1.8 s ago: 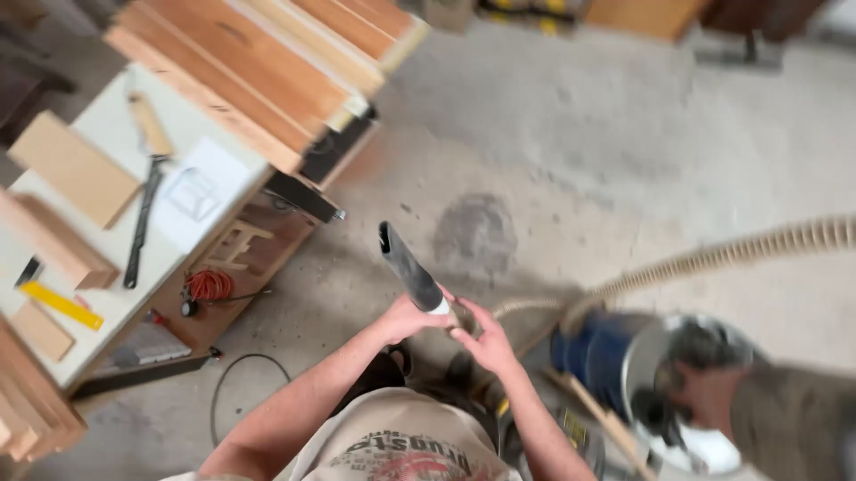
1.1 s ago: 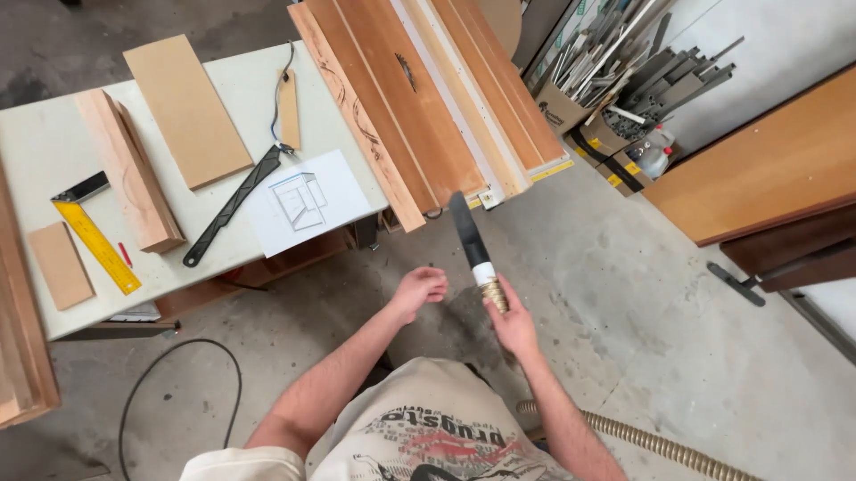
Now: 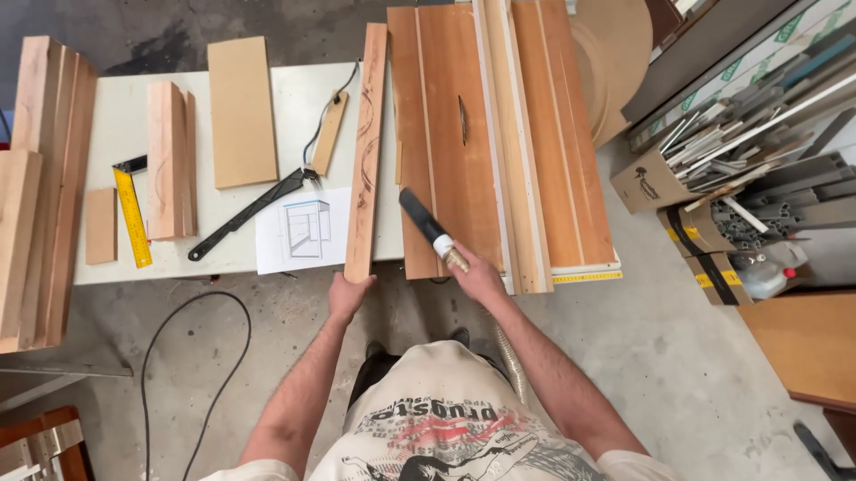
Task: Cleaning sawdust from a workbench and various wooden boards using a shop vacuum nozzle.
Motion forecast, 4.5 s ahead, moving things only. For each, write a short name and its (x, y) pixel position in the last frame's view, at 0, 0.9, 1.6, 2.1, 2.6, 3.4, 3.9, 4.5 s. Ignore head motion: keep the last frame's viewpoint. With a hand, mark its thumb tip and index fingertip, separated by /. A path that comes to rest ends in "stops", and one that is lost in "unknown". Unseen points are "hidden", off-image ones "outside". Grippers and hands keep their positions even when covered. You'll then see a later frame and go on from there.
black vacuum nozzle on ribbed hose: (428, 227) (500, 308) (492, 293) (484, 200) (483, 129) (447, 2) (435, 70) (430, 119)
small thin wood offcut: (399, 163) (399, 163) (409, 172) (369, 297) (356, 287) (375, 260) hidden hidden
short electrical cable with switch: (322, 123) (322, 123) (322, 123) (322, 123) (322, 123) (322, 123) (322, 123) (334, 107)
left hand: (377, 278)/(349, 279) (398, 204)/(395, 199) (408, 192)/(405, 189) (372, 318)/(372, 296) (354, 306)/(364, 298) (373, 285)/(377, 281) (355, 258)/(359, 263) (318, 152)/(312, 158)
right hand: (450, 267)/(454, 242) (504, 365)/(520, 345) (509, 350)/(517, 325) (475, 240)/(491, 223) (490, 152)/(493, 148) (457, 27)/(463, 13) (445, 91)/(451, 82) (445, 153)/(454, 139)

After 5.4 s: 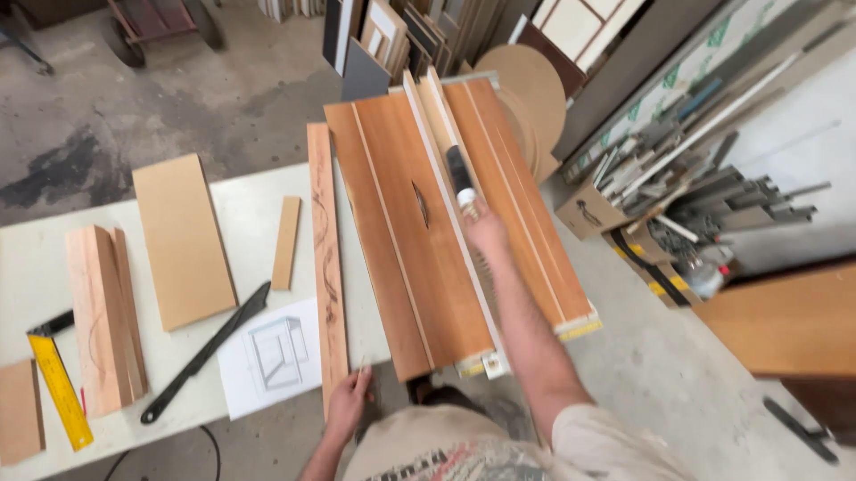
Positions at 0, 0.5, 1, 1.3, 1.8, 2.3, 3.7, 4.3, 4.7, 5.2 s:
black vacuum nozzle on ribbed hose: (460, 178) (521, 369) (475, 306) (462, 283) (520, 383) (557, 280) (588, 274) (517, 110) (531, 125) (611, 324)
small thin wood offcut: (364, 379) (364, 411) (380, 432) (382, 436) (386, 419) (436, 378) (509, 350) (514, 333) (504, 341) (477, 371)
left hand: (367, 368)/(371, 391) (369, 415)/(375, 433) (388, 437)/(392, 453) (388, 441)/(396, 454) (392, 424)/(395, 442) (442, 383)/(445, 398) (521, 354)/(514, 372) (519, 326)/(523, 349) (512, 331)/(516, 350) (488, 376)/(489, 391)
right hand: (468, 214)/(477, 197) (537, 421)/(547, 394) (481, 348)/(485, 328) (452, 327)/(455, 308) (545, 453)/(554, 415) (577, 316)/(579, 298) (618, 314)/(616, 292) (537, 133)/(533, 121) (546, 152)/(544, 144) (634, 378)/(639, 353)

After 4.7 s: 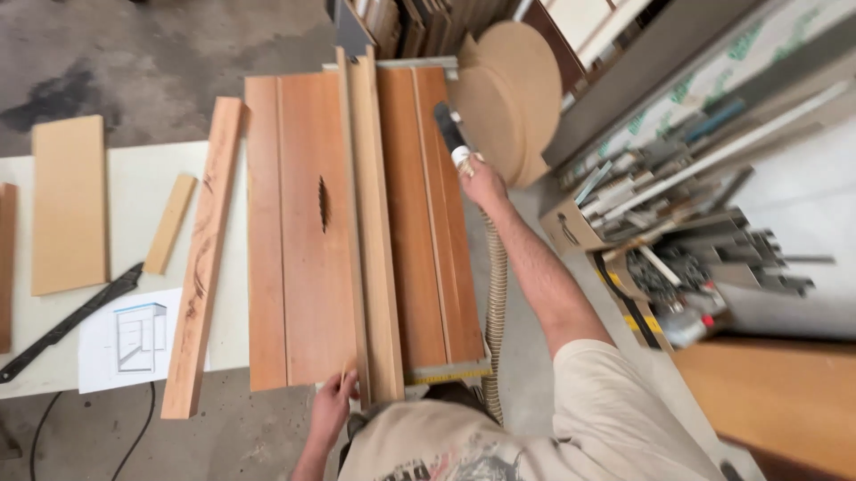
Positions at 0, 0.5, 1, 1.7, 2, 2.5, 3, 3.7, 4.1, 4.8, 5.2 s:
black vacuum nozzle on ribbed hose: (452, 138) (479, 383) (425, 461) outside (300, 480) (309, 477) outside (194, 435) (188, 421) (303, 396) (324, 387)
long wooden board with dark grain marks: (203, 254) (203, 254) (203, 254) (203, 254) (203, 254) (203, 254) (203, 254) (203, 254) (181, 257) (204, 261) (229, 256)
small thin wood offcut: (342, 381) (308, 406) (290, 450) outside (217, 475) (185, 478) (169, 477) (149, 456) (131, 403) (210, 382) (252, 370)
left hand: (353, 372)/(356, 392) (316, 414)/(317, 429) (297, 464)/(301, 470) outside outside outside outside (151, 467)/(157, 480) (159, 421)/(140, 407) (242, 389)/(227, 387) (275, 383)/(257, 383)
right hand: (463, 172)/(467, 162) (485, 448)/(502, 421) outside outside outside outside outside outside/(231, 445) (204, 470)/(226, 431) (319, 459)/(337, 423) (342, 457)/(357, 419)

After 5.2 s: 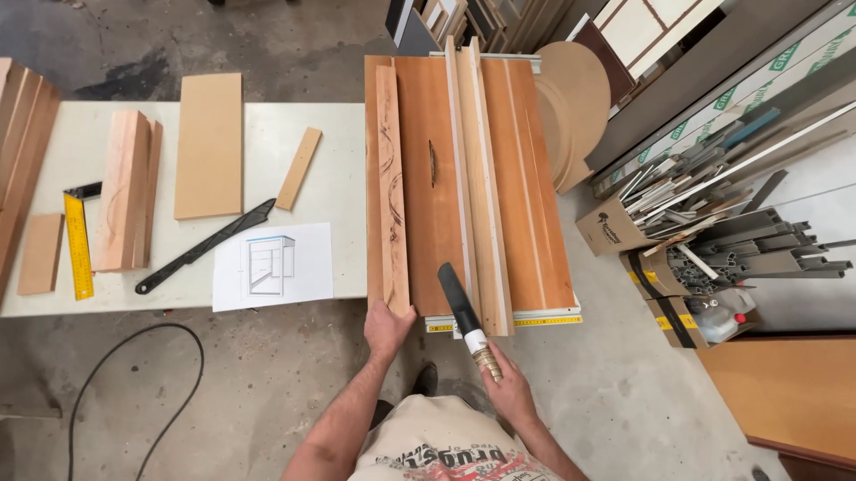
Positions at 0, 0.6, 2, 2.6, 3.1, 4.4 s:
black vacuum nozzle on ribbed hose: (461, 310) (472, 312) (427, 346) (429, 334) (371, 338) (333, 393)
long wooden board with dark grain marks: (392, 187) (415, 184) stops
small thin wood offcut: (389, 297) (419, 294) outside (322, 440) (312, 441) (239, 446)
left hand: (412, 307)/(390, 311) (435, 301)/(407, 289) outside (332, 447)/(326, 454) (322, 448)/(315, 455) (243, 452)/(255, 459)
right hand: (483, 368)/(490, 339) (495, 374)/(503, 347) (422, 371)/(437, 365) (423, 358)/(438, 350) (357, 371)/(372, 359) (349, 435)/(364, 410)

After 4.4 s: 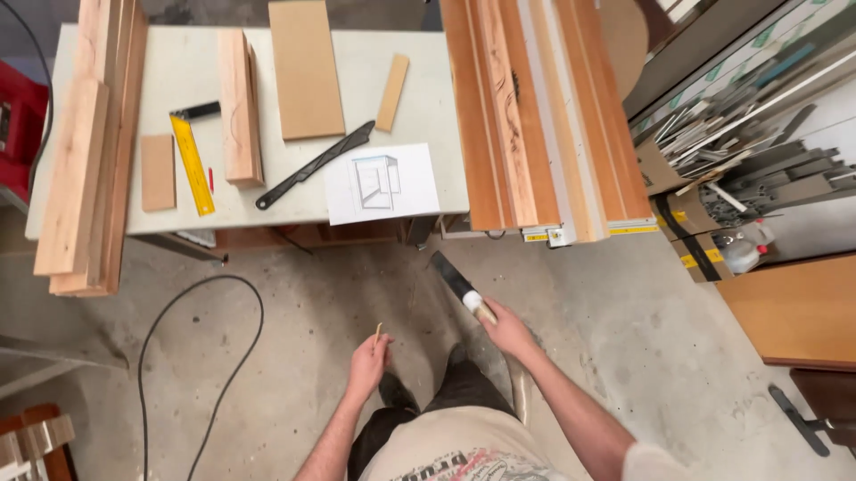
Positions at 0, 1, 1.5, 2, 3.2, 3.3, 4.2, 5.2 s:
black vacuum nozzle on ribbed hose: (457, 285) (519, 134) (620, 164) (773, 215) (701, 157) (688, 149) (683, 181) (633, 178)
small thin wood offcut: (377, 333) (333, 212) (477, 143) (633, 118) hidden hidden (549, 145) (546, 240)
paper sheet with cabinet sketch: (381, 183) (382, 187) (464, 135) (661, 163) (618, 167) stops
black plastic push stick: (316, 164) (316, 164) (316, 164) (316, 164) (316, 164) (316, 164) (555, 161) (609, 171)
left hand: (384, 336)/(392, 345) (350, 219)/(350, 222) (476, 147)/(482, 140) (633, 129)/(631, 137) (519, 159)/(517, 155) (422, 148)/(416, 150) (563, 157)/(551, 157) (550, 243)/(549, 254)
right hand: (481, 316)/(486, 299) (532, 184)/(541, 170) (606, 228)/(625, 220) (734, 267)/(759, 263) (694, 220)/(708, 203) (680, 213)/(693, 198) (670, 249)/(690, 233) (665, 243)/(668, 215)

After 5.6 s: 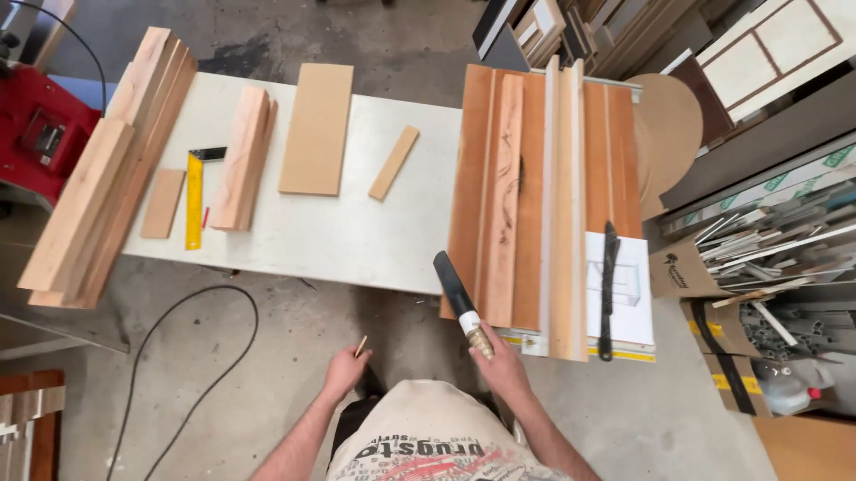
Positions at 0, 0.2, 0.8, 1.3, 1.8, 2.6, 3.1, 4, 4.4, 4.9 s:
black vacuum nozzle on ribbed hose: (457, 297) (419, 268) (442, 164) (380, 122) (399, 162) (309, 270) (321, 305) (345, 292) (340, 288) (337, 262)
small thin wood offcut: (361, 346) (324, 307) hidden hidden hidden hidden hidden (269, 254) (246, 234) (246, 234)
narrow tan wood strip: (393, 162) (393, 162) (394, 153) (328, 170) (275, 235) (259, 252) (276, 248) (290, 240) (271, 237) (271, 237)
left hand: (368, 352)/(367, 360) (333, 314)/(328, 320) (394, 185)/(377, 176) (334, 199)/(319, 201) (269, 264)/(260, 262) (256, 285)/(244, 281) (280, 280)/(263, 276) (258, 261)/(260, 253) (176, 210)/(154, 190) (115, 195)/(82, 195)
right hand: (475, 350)/(481, 322) (436, 318)/(446, 292) (435, 203)/(451, 191) (386, 159)/(397, 146) (393, 198)/(411, 185) (318, 324)/(331, 297) (334, 366)/(346, 338) (352, 352)/(368, 327) (343, 346)/(364, 321) (334, 322)/(358, 299)

